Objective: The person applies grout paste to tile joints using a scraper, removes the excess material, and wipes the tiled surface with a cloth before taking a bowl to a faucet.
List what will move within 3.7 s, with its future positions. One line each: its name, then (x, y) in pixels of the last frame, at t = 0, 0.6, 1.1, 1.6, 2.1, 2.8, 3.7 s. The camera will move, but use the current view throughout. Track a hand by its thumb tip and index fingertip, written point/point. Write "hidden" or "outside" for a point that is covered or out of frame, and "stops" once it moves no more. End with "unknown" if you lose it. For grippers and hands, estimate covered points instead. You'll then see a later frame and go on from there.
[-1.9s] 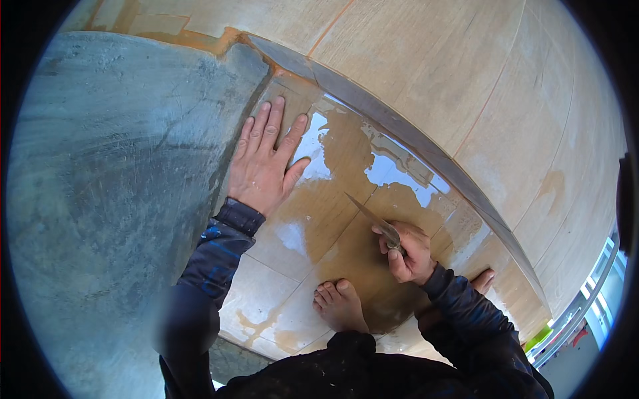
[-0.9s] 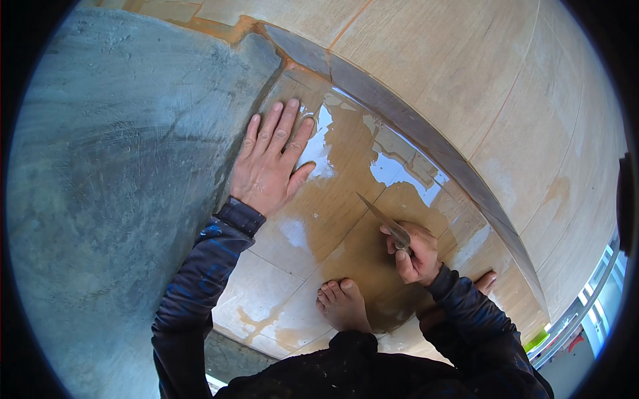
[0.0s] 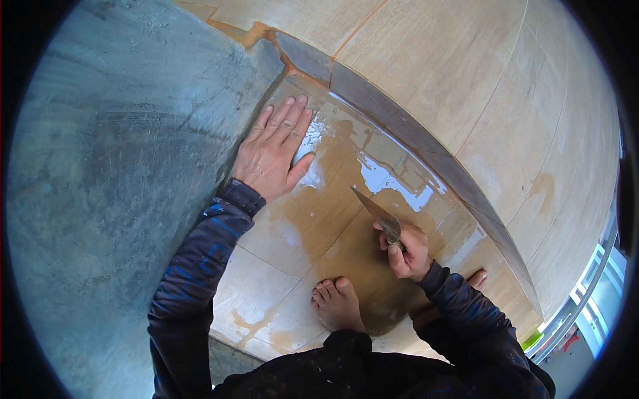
metal scraper with green handle: (384, 221) (382, 220) (372, 223) (374, 220) (374, 223) (393, 272) (440, 299)
left hand: (310, 156)/(310, 109) (282, 94)/(281, 118) (289, 92)/(276, 121) (278, 89)/(273, 115) (317, 135)/(293, 91) (393, 226)/(403, 192) (401, 233)/(412, 201)
right hand: (390, 245)/(379, 226) (386, 244)/(376, 226) (385, 246)/(375, 227) (382, 244)/(371, 226) (384, 245)/(374, 227) (399, 302)/(385, 279) (435, 326)/(420, 304)

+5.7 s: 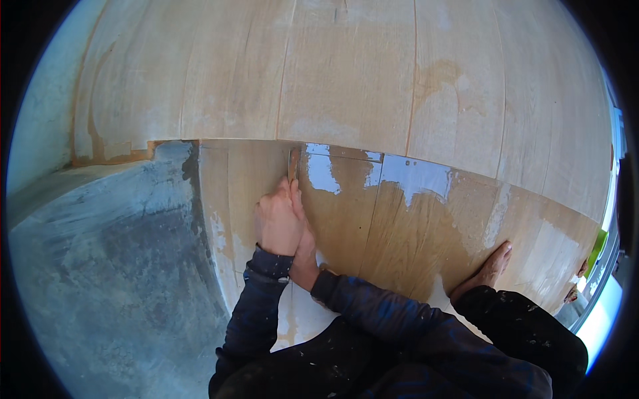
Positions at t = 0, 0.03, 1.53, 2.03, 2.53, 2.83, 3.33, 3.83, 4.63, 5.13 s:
metal scraper with green handle: (293, 172) (296, 167) (296, 163) (306, 183) (311, 187) (298, 231) (319, 239) (355, 159) (409, 166) (439, 177)
left hand: (294, 184)/(290, 192) (295, 184)/(291, 192) (299, 184)/(288, 189) (304, 196)/(296, 203) (305, 201)/(297, 210) (298, 245)/(291, 252) (292, 260)/(286, 256) (298, 256)/(291, 251) (289, 251)/(278, 241) (280, 204)/(239, 192)
right hand: (293, 220)/(279, 211) (292, 222)/(278, 212) (284, 226)/(278, 210) (289, 244)/(284, 227) (306, 249)/(295, 245) (316, 269)/(308, 266) (318, 256)/(320, 261) (369, 176)/(380, 165) (440, 182)/(439, 178) (468, 203)/(477, 194)

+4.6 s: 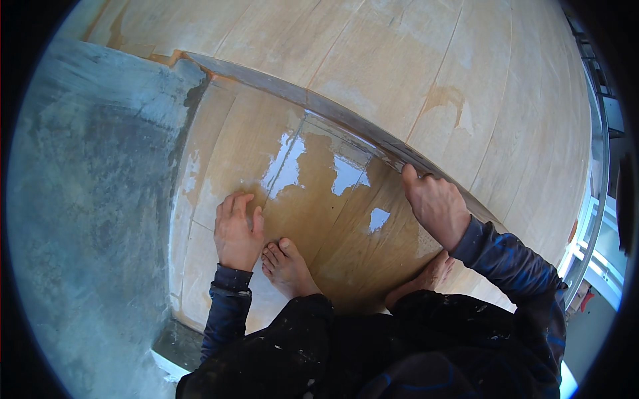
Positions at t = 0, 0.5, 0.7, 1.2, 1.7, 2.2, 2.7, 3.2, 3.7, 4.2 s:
metal scraper with green handle: (397, 165) (422, 180) (426, 184) (456, 201) (437, 189) (413, 169) (383, 181) (395, 155) (443, 150) (193, 290)
left hand: (258, 210)/(249, 197) (262, 163)/(228, 138) (361, 150)/(328, 113) (298, 155)/(274, 131) (424, 222)/(429, 195) (246, 222)/(213, 210) (228, 249)/(199, 247) (201, 296)/(187, 307) (201, 297)/(186, 303) (247, 316)/(231, 320)
right hand: (420, 187)/(421, 183) (442, 208)/(451, 203) (445, 216)/(451, 211) (475, 230)/(481, 225) (452, 211)/(458, 205) (441, 195)/(442, 185) (414, 199)/(418, 188) (429, 178)/(435, 165) (473, 186)/(465, 164) (199, 279)/(195, 277)

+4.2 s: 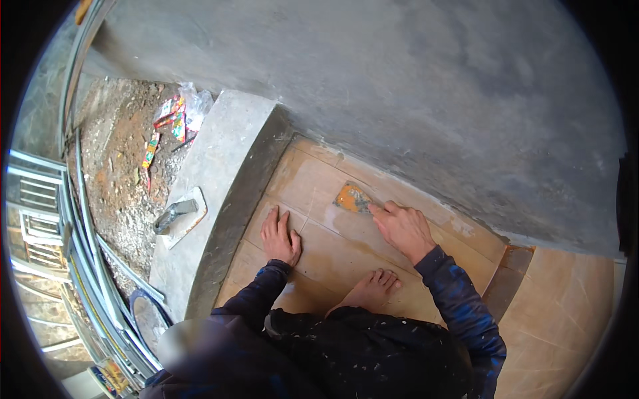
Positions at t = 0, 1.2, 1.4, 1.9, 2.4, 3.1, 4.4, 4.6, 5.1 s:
metal scraper with green handle: (359, 201) (403, 246) (441, 310) outside outside hidden hidden hidden hidden
left hand: (291, 233)/(285, 213) (324, 219)/(327, 204) (398, 235)/(404, 222) (552, 281)/(549, 266) unknown
right hand: (383, 221)/(378, 210) (408, 262)/(410, 247) (444, 318)/(448, 309) outside outside unknown

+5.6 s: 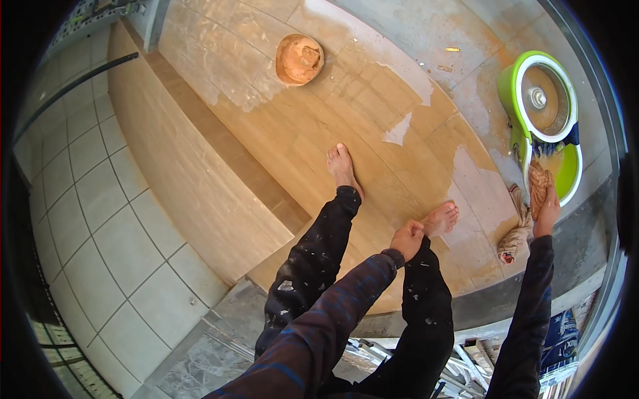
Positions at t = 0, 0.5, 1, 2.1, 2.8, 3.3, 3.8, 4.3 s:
metal scraper with green handle: hidden hidden hidden hidden hidden (540, 192) outside outside
small orange-stained cloth: (539, 187) (498, 296) (565, 348) hidden (469, 158) (435, 133) (168, 39) (143, 36)
left hand: (416, 231)/(416, 227) (520, 266)/(523, 241) (595, 316)/(596, 287) (593, 230)/(580, 229) (445, 154)/(447, 153) (390, 134)/(397, 129) (191, 69)/(195, 63) (162, 51)/(162, 51)
right hand: (544, 180)/(539, 177) (523, 291)/(502, 265) (563, 348)/(555, 313) (549, 241)/(561, 228) (533, 144)/(537, 143) (538, 184)/(542, 188) unknown

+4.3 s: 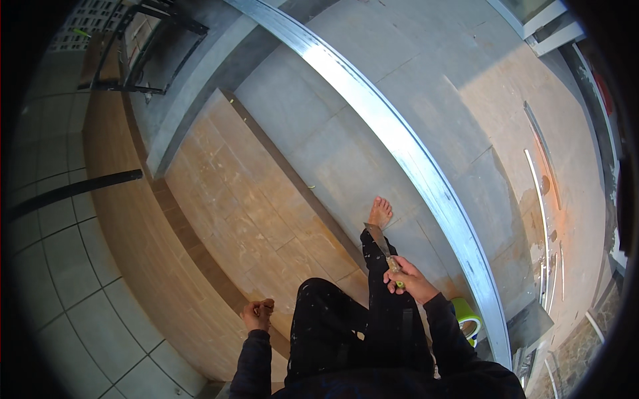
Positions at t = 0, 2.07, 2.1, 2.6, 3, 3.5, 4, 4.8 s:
metal scraper with green handle: (385, 251) (312, 185) (313, 185) (306, 181) (305, 181) (311, 177) (323, 183) (282, 144)
small orange-stained cloth: (263, 307) (247, 194) stops
left hand: (266, 304)/(265, 303) (313, 184)/(309, 184) (314, 184)/(310, 184) (315, 183)/(311, 182) (313, 186)/(310, 185) (315, 184)/(312, 183) (314, 157)/(307, 156) (243, 130)/(244, 127)
right hand: (391, 269)/(389, 253) (314, 192)/(316, 197) (314, 192)/(316, 196) (308, 186)/(310, 189) (307, 185)/(310, 189) (309, 185)/(311, 189) (327, 185)/(329, 188) (289, 152)/(291, 149)

